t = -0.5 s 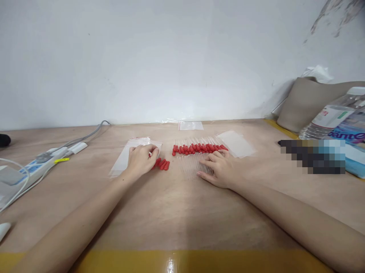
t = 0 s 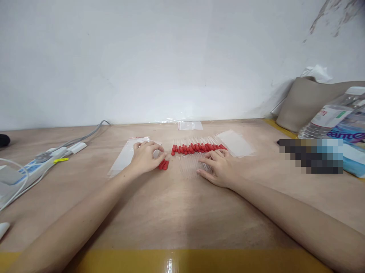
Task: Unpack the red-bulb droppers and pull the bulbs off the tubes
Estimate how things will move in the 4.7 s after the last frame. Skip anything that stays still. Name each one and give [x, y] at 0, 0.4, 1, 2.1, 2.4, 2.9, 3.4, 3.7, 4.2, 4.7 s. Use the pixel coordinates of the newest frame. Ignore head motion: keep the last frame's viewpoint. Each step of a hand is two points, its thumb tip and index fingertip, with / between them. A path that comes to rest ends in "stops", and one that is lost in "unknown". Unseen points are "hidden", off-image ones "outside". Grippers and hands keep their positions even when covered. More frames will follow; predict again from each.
red rubber bulb: [175, 148] [174, 147] [180, 168] [183, 174] [182, 176] [150, 148] [148, 157] hidden hidden hidden
clear dropper tube: [176, 141] [176, 141] [196, 168] [196, 174] [195, 176] [206, 153] [205, 162] hidden hidden hidden
red rubber bulb: [173, 152] [173, 152] [173, 152] [173, 152] [173, 152] [173, 152] [173, 152] [173, 152] [170, 153] [173, 161]
clear dropper tube: hidden hidden [169, 143] [169, 143] [169, 143] [169, 143] [169, 143] [169, 143] [170, 144] [189, 155]
left hand: [167, 153]/[163, 153] [176, 145]/[170, 151] [178, 170]/[175, 170] [186, 175]/[184, 174] [183, 178]/[182, 177] [149, 149]/[153, 146] [159, 160]/[155, 159] [158, 154]/[155, 156] [173, 152]/[166, 155] [173, 162]/[169, 164]
right hand: [199, 171]/[199, 163] [201, 168]/[201, 160] [199, 171]/[197, 159] [195, 174]/[195, 173] [200, 173]/[193, 174] [209, 157]/[204, 154] [205, 162]/[204, 162] [200, 167]/[201, 163] [207, 158]/[204, 160] [202, 164]/[204, 147]

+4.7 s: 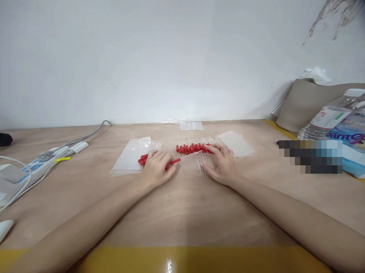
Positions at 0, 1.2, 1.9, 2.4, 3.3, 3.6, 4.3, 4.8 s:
red rubber bulb: [175, 161] [183, 172] [136, 155] hidden hidden hidden hidden hidden
clear dropper tube: [191, 155] [196, 172] [201, 160] hidden hidden hidden hidden hidden
red rubber bulb: hidden [177, 149] [177, 149] [177, 149] [179, 151] [179, 161] [184, 169] [174, 164]
clear dropper tube: hidden hidden hidden [178, 141] [195, 151] [195, 161] [196, 170] [207, 153]
left hand: [175, 162]/[171, 164] [183, 173]/[182, 174] [145, 149]/[141, 153] [157, 146]/[156, 147] [176, 154]/[179, 149] [175, 164]/[179, 159] [186, 170]/[187, 170] [173, 164]/[176, 164]
right hand: [203, 164]/[206, 147] [198, 171]/[196, 172] [202, 158]/[200, 159] [190, 173]/[193, 165] [199, 162]/[202, 145] [195, 166]/[194, 159] [193, 170]/[193, 171] [213, 157]/[207, 152]

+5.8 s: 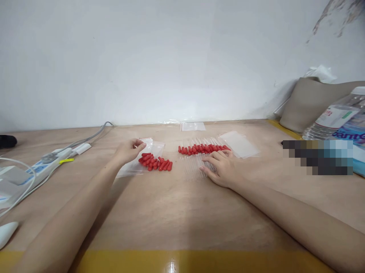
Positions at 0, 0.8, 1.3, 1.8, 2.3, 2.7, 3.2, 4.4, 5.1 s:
red rubber bulb: [180, 149] [177, 142] [189, 164] [192, 166] [193, 170] [181, 164] [145, 146] hidden hidden
clear dropper tube: [180, 142] [185, 139] [204, 165] [203, 167] [204, 171] [213, 153] [206, 163] hidden hidden
red rubber bulb: hidden hidden [180, 149] [180, 149] [180, 149] [180, 149] [180, 149] hidden [179, 166]
clear dropper tube: hidden hidden hidden hidden hidden hidden [180, 142] hidden [195, 165]
left hand: [147, 144]/[144, 146] [177, 142]/[179, 137] [185, 166]/[187, 158] [194, 170]/[196, 164] [194, 172]/[194, 171] [180, 164]/[182, 163] [150, 148]/[149, 144] unknown
right hand: [202, 167]/[203, 162] [213, 154]/[210, 156] [202, 170]/[201, 160] [201, 167]/[198, 166] [203, 173]/[200, 171] [216, 157]/[211, 153] [203, 167]/[203, 160] [199, 177]/[198, 159] [203, 175]/[204, 151]

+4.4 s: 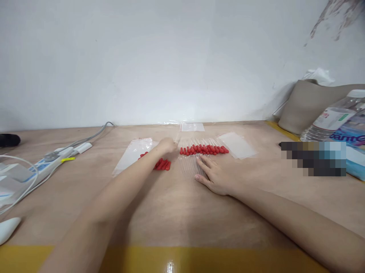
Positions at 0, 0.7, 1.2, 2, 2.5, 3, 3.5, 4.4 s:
red rubber bulb: hidden [177, 166] [185, 171] [185, 177] [145, 147] [139, 149] hidden hidden
clear dropper tube: hidden [192, 165] [197, 171] [197, 177] [209, 162] hidden hidden hidden
right hand: [197, 177]/[196, 159] [200, 175]/[201, 152] [195, 174]/[189, 168] [199, 179]/[191, 179] [209, 161]/[203, 157] [202, 162]/[201, 152] [203, 162]/[202, 154] [202, 162]/[205, 147]

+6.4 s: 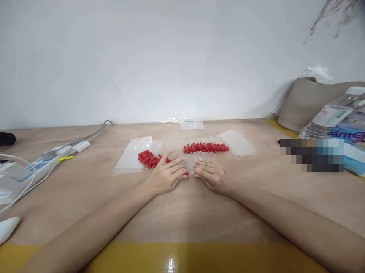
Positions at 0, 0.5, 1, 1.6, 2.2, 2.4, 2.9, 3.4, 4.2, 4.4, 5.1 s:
red rubber bulb: [186, 174] [154, 144] [149, 151] hidden hidden hidden hidden hidden hidden hidden hidden
clear dropper tube: [198, 174] [206, 154] [206, 161] hidden hidden hidden hidden hidden hidden hidden hidden
red rubber bulb: hidden hidden [188, 147] [187, 146] [178, 155] [184, 163] [186, 169] [186, 175] [150, 139] [149, 142] hidden
clear dropper tube: hidden hidden hidden [190, 140] [193, 150] [198, 161] [198, 169] [198, 175] [200, 158] [196, 160] hidden
left hand: [183, 173]/[185, 174] [154, 146]/[158, 142] [158, 148]/[156, 149] [194, 146]/[187, 151] [176, 156]/[175, 157] [182, 165]/[180, 166] [189, 171]/[189, 169] [188, 176]/[185, 176] [150, 141]/[155, 137] [153, 143]/[154, 138] [167, 144]/[165, 144]
right hand: [201, 174]/[194, 174] [210, 158]/[204, 152] [206, 161]/[204, 158] [204, 163]/[204, 153] [205, 161]/[207, 145] [202, 167]/[199, 155] [196, 170]/[194, 170] [201, 176]/[195, 177] [200, 159]/[196, 160] [194, 161]/[193, 162] [203, 159]/[205, 157]

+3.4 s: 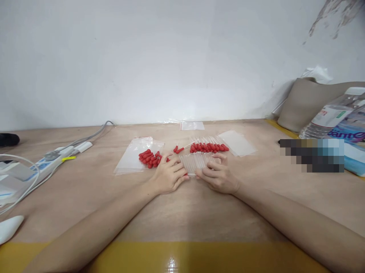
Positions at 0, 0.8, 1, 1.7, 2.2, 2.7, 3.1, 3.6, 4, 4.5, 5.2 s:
red rubber bulb: [186, 175] [150, 140] [149, 143] hidden hidden hidden hidden hidden hidden hidden hidden
clear dropper tube: [197, 175] [200, 159] [195, 160] hidden hidden hidden hidden hidden hidden hidden hidden
red rubber bulb: [176, 149] [176, 149] [176, 149] [176, 149] [176, 156] [176, 164] [182, 166] [184, 172] [172, 168] [159, 143] hidden
clear dropper tube: [180, 141] [180, 141] [180, 141] [180, 141] [178, 141] [191, 163] [194, 167] [195, 172] [200, 167] [201, 160] hidden
clear dropper with red bulb: [185, 147] [185, 147] [185, 147] [185, 147] [185, 147] [183, 139] [189, 133] [191, 131] stops
left hand: [188, 176]/[185, 176] [150, 141]/[155, 138] [153, 144]/[155, 139] [167, 144]/[165, 145] [176, 145]/[172, 147] [178, 166]/[178, 164] [183, 168]/[184, 165] [185, 173]/[184, 172] [176, 168]/[176, 169] [159, 146]/[159, 142] [170, 157]/[167, 158]
right hand: [200, 176]/[195, 177] [200, 160]/[195, 160] [194, 161]/[193, 163] [203, 160]/[204, 158] [204, 162]/[205, 161] [198, 168]/[200, 150] [193, 168]/[191, 165] [195, 173]/[193, 173] [202, 169]/[197, 167] [200, 159]/[197, 160] [199, 151]/[200, 152]

